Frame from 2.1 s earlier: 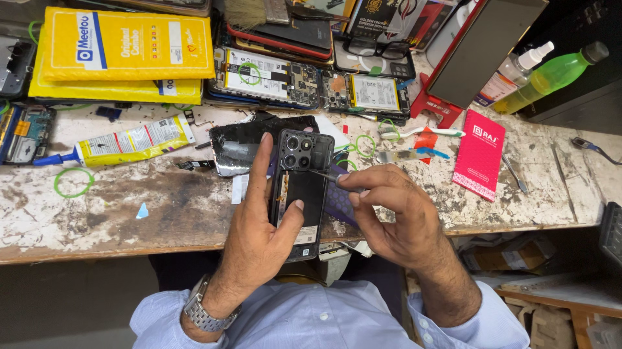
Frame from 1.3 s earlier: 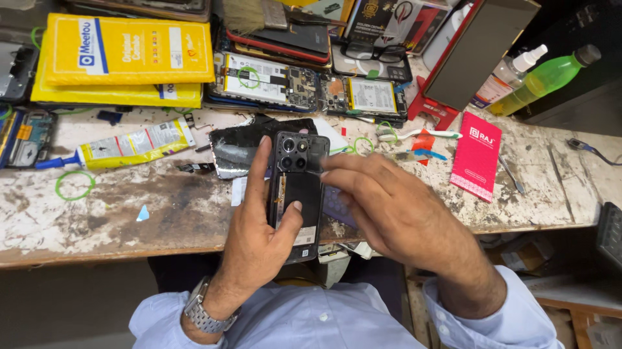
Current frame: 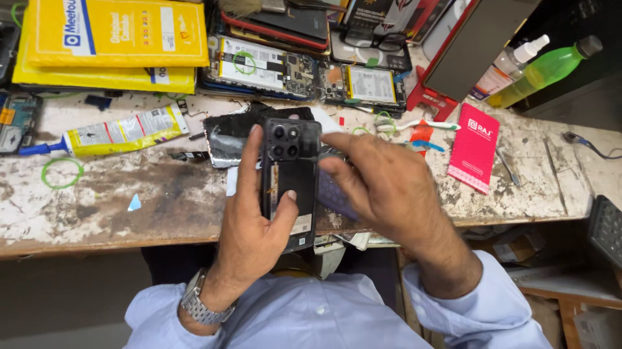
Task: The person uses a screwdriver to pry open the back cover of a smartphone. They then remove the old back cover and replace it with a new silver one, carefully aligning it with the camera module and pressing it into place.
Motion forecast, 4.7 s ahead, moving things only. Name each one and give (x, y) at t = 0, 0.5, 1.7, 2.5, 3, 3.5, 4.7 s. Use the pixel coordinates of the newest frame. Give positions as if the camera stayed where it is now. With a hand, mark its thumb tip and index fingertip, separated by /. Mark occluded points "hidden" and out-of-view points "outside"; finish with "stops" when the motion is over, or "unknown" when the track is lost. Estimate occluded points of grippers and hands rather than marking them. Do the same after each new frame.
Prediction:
smartphone with back cover off: (291, 184) (289, 185) (270, 162) (261, 162) (262, 163) (261, 165) (261, 159)
silver precision screwdriver: (328, 153) (325, 157) (375, 190) (367, 208) (357, 215) (356, 215) (331, 207)
left hand: (287, 197)/(250, 128) (285, 195)/(248, 127) (282, 191)/(276, 149) (282, 197)/(269, 146) (281, 197)/(269, 144) (280, 197)/(268, 145) (276, 194)/(265, 140)
right hand: (324, 174)/(323, 140) (328, 176)/(321, 145) (364, 193)/(385, 175) (358, 216)/(385, 199) (349, 221)/(371, 203) (347, 222)/(369, 204) (335, 227)/(322, 203)

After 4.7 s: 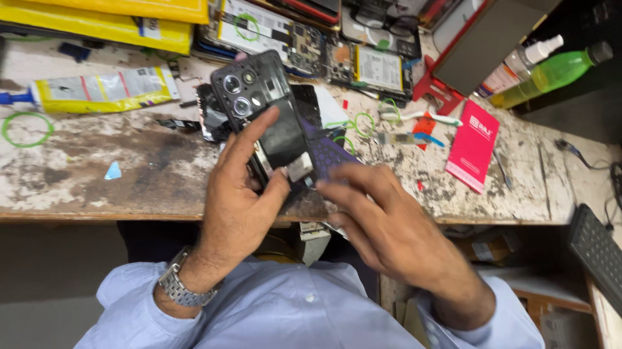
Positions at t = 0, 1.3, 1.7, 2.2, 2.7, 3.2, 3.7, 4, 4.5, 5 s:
smartphone with back cover off: (265, 129) (263, 132) (265, 135) (268, 137) (268, 139) (267, 139) (275, 139) stops
silver precision screwdriver: (340, 190) (400, 182) (398, 189) (390, 196) (366, 201) (364, 202) (359, 200) (352, 200) stops
left hand: (278, 170)/(272, 108) (282, 173)/(267, 112) (282, 171)/(277, 121) (283, 172)/(281, 118) (284, 172)/(279, 118) (283, 172)/(280, 119) (287, 174)/(289, 123) stops
right hand: (341, 212)/(331, 185) (394, 186)/(412, 175) (390, 188)/(409, 179) (385, 201)/(411, 195) (360, 208)/(381, 206) (355, 208)/(376, 206) (350, 206)/(365, 203) (351, 223)/(351, 216) (351, 222)/(356, 216) (351, 216)/(358, 211)

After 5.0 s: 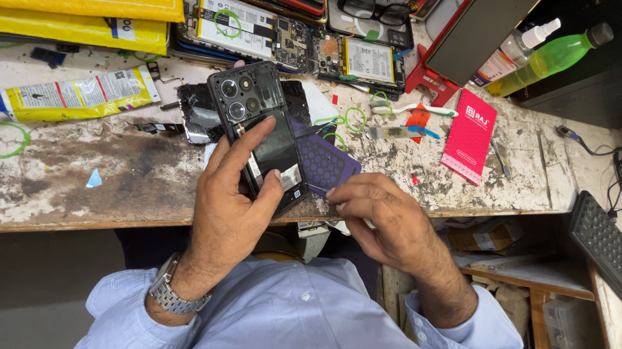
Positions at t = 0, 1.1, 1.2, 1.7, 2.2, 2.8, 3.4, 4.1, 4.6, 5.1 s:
smartphone with back cover off: (259, 140) (260, 141) (256, 139) (258, 138) (258, 140) (259, 139) (260, 138) (266, 139) (365, 127) (402, 152)
silver precision screwdriver: (340, 197) (343, 197) (343, 192) (345, 194) (342, 195) (343, 194) (342, 191) (375, 174) (370, 170) hidden
left hand: (273, 173)/(271, 120) (272, 175)/(271, 120) (272, 174)/(270, 119) (274, 174)/(272, 119) (274, 172)/(271, 116) (273, 172)/(270, 116) (276, 172)/(273, 118) (279, 172)/(250, 93) (341, 197)/(316, 77) (396, 239)/(343, 98)
right hand: (341, 213)/(347, 208) (340, 211)/(356, 195) (341, 214)/(352, 191) (341, 207)/(362, 197) (341, 209)/(353, 191) (336, 201)/(345, 177) (327, 197)/(332, 184) (345, 164)/(356, 136) (328, 180)/(391, 78) (440, 189)/(395, 113)

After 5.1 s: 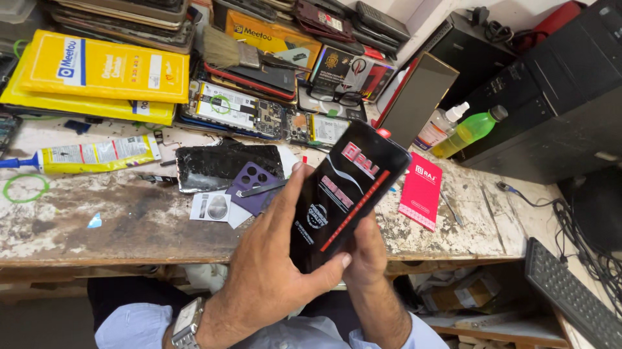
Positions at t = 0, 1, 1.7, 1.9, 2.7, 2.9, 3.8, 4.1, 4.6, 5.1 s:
smartphone with back cover off: (342, 197) (343, 202) (340, 201) (337, 201) (236, 215) (220, 211) (255, 212) stops
silver precision screwdriver: hidden hidden hidden hidden (399, 206) (392, 221) (338, 220) (322, 221) (315, 225) (316, 227)
left hand: (341, 262)/(293, 161) (332, 266)/(286, 162) (329, 263)/(287, 168) (325, 262)/(286, 167) (218, 224)/(235, 195) (227, 218)/(224, 196) (266, 224)/(269, 210) (267, 221)/(271, 205) (263, 218)/(267, 213) (265, 220)/(269, 214)
right hand: (372, 222)/(341, 172) (370, 230)/(332, 174) (369, 230)/(328, 177) (361, 228)/(327, 172) (394, 196)/(388, 191) (381, 218)/(386, 211) (339, 229)/(353, 211) (322, 228)/(338, 210) (314, 234)/(331, 218) (314, 237)/(332, 222)

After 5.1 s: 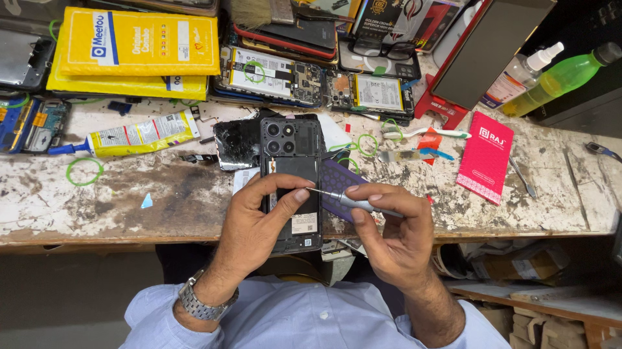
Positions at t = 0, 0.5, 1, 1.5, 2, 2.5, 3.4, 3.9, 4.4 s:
smartphone with back cover off: (291, 184) (289, 183) (290, 183) (292, 186) (300, 191) (304, 195) stops
silver precision screwdriver: (360, 203) (356, 204) (353, 206) (372, 199) (407, 183) (372, 160) (346, 154) stops
left hand: (303, 193)/(307, 186) (301, 193)/(308, 183) (303, 194)/(307, 186) (306, 195)/(307, 165) (299, 199)/(254, 129) (306, 208)/(272, 138) stops

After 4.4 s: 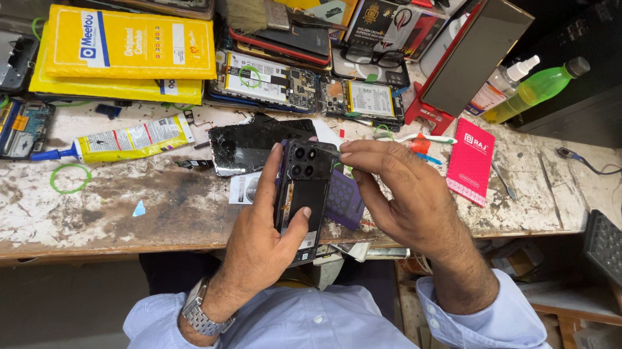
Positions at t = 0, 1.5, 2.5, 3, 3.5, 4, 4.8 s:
right hand: (357, 174)/(350, 157) (357, 179)/(347, 165) (357, 182)/(340, 167) (348, 172)/(344, 149) (343, 179)/(349, 149) (344, 176)/(357, 150) (346, 167)/(362, 152)

